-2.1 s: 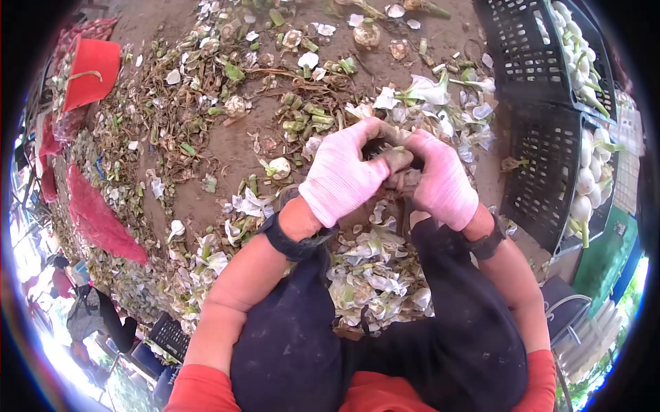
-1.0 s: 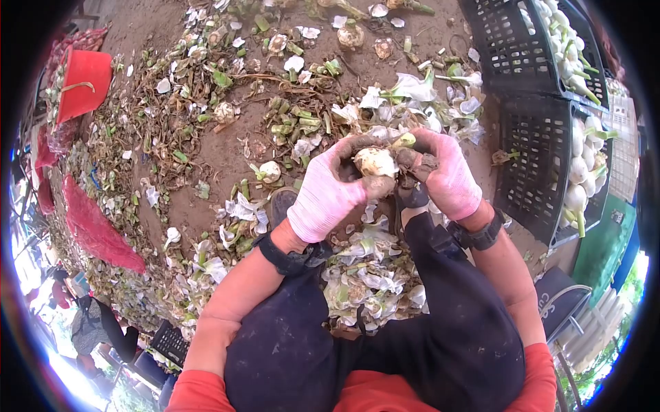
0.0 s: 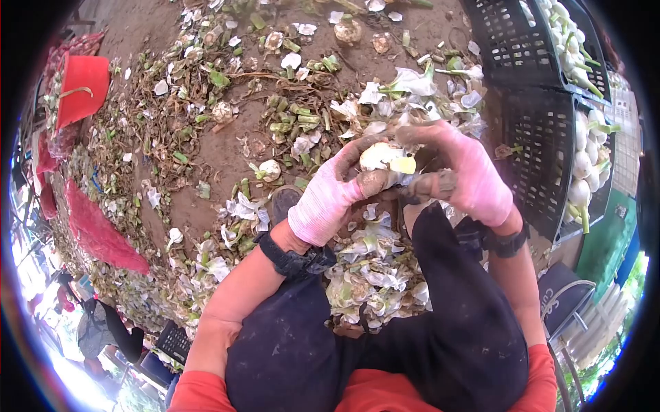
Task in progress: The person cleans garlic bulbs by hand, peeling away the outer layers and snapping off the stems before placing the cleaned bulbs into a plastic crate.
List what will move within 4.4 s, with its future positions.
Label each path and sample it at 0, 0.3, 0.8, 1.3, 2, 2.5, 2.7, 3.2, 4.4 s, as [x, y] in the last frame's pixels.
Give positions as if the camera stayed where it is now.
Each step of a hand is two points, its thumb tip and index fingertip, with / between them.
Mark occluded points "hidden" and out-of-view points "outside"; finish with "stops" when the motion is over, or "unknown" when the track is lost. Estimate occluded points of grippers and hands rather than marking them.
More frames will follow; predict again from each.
garlic bulb with short stem: [378, 159] [382, 167] [393, 168] [389, 176] [400, 160] hidden hidden hidden hidden
garlic bulb with short stem: hidden hidden hidden hidden hidden hidden [366, 149] [388, 153] [384, 158]
left hand: [387, 175]/[386, 138] [390, 190]/[385, 149] [395, 192]/[391, 147] [379, 179]/[391, 159] [382, 164]/[368, 145] [368, 173]/[374, 149] [373, 159]/[366, 133] [394, 177]/[378, 134] [378, 159]/[385, 141]
right hand: [421, 178]/[405, 143] [420, 170]/[412, 160] [432, 173]/[416, 148] [420, 179]/[411, 163] [406, 177]/[394, 138] [469, 125]/[452, 109] [431, 152]/[423, 142] [407, 150]/[401, 131] [410, 153]/[403, 145]

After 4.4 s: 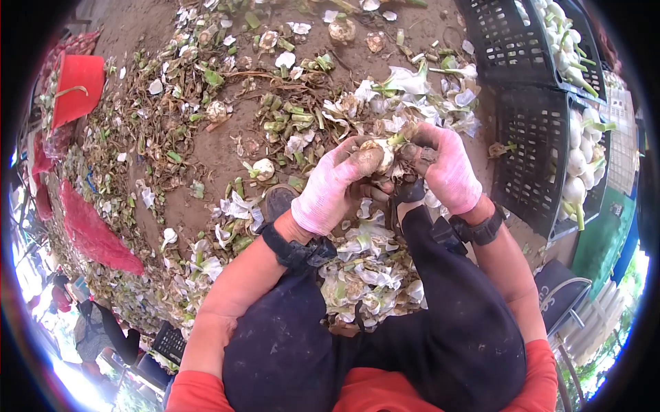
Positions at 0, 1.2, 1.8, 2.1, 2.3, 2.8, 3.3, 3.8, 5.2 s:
garlic bulb with short stem: [377, 156] [374, 159] [385, 166] [383, 170] [381, 175] [385, 172] hidden hidden hidden
garlic bulb with short stem: [263, 170] [263, 170] [263, 170] [263, 170] [263, 170] [263, 170] [251, 160] [359, 154] [352, 148]
left hand: [371, 156]/[378, 139] [381, 171]/[376, 142] [382, 179]/[384, 146] [378, 175]/[384, 155] [373, 171]/[384, 157] [377, 160]/[381, 155] [272, 178]/[268, 162] [353, 146]/[352, 126] [367, 160]/[363, 130]
right hand: [404, 150]/[397, 143] [403, 159]/[400, 144] [417, 162]/[402, 136] [407, 176]/[401, 159] [404, 176]/[404, 164] [422, 161]/[411, 139] [534, 95]/[523, 62] [356, 185]/[362, 151] [394, 151]/[386, 144]

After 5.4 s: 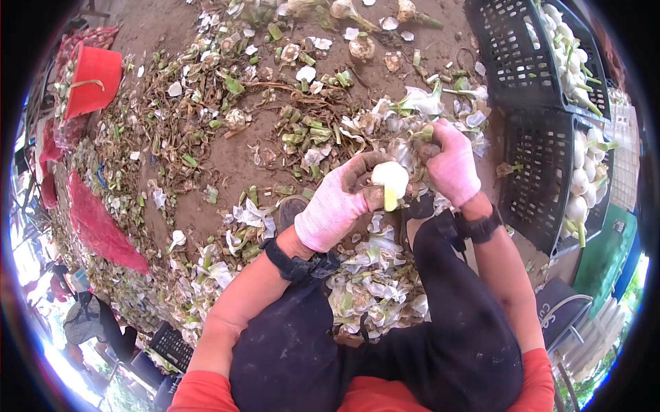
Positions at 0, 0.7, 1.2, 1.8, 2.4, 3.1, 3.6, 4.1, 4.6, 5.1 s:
garlic bulb with short stem: [389, 177] [385, 177] [386, 183] [388, 193] [388, 192] hidden hidden hidden hidden hidden
garlic bulb with short stem: [234, 118] [234, 118] [234, 118] [234, 118] [234, 118] [233, 118] [377, 163] [388, 170] [391, 179] [384, 167]
left hand: [389, 193]/[391, 157] [385, 185]/[389, 160] [374, 185]/[388, 161] [393, 207]/[391, 196] [389, 208]/[388, 167] [231, 119]/[220, 112] [376, 161]/[372, 143] [398, 193]/[382, 150] [382, 184]/[400, 161] [396, 182]/[384, 149]
right hand: [425, 148]/[420, 135] [413, 182]/[413, 170] [424, 167]/[419, 144] [415, 199]/[410, 180] [444, 155]/[440, 137] [500, 106]/[485, 100] [375, 185]/[380, 155] [402, 154]/[399, 150] [408, 168]/[406, 170] [415, 167]/[412, 148]

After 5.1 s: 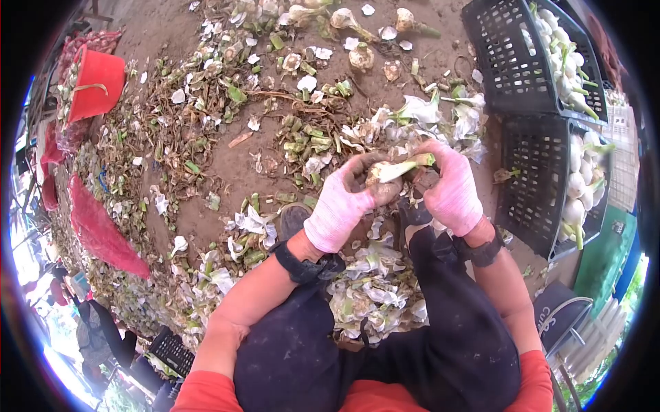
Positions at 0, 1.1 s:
garlic bulb with short stem: [383, 175] [385, 194]
left hand: [394, 190]/[383, 158] [382, 193]/[391, 173]
right hand: [413, 174]/[410, 156] [409, 199]/[408, 186]

